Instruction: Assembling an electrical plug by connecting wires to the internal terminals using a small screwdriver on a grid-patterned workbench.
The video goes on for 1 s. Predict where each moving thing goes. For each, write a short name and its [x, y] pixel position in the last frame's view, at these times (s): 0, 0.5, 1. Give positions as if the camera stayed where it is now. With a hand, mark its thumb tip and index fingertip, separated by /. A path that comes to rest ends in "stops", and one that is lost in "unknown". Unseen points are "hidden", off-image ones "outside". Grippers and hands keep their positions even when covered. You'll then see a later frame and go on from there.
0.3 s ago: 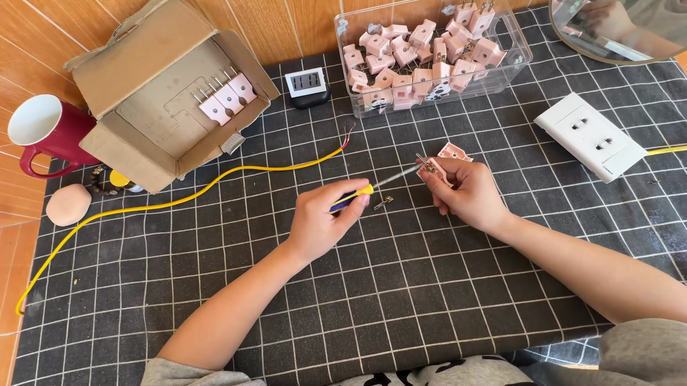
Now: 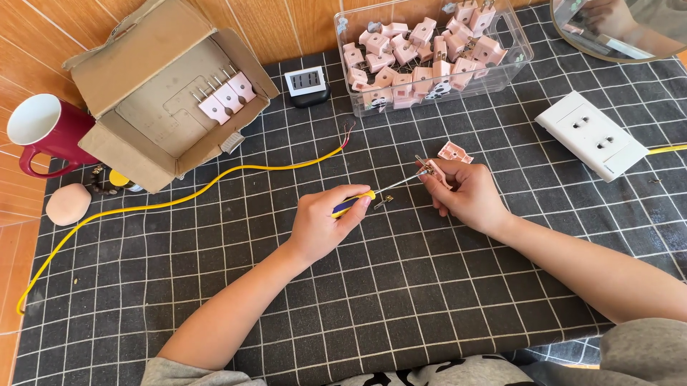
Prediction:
right hand: [426, 179]/[419, 165] [427, 182]/[420, 169] [427, 179]/[439, 195]

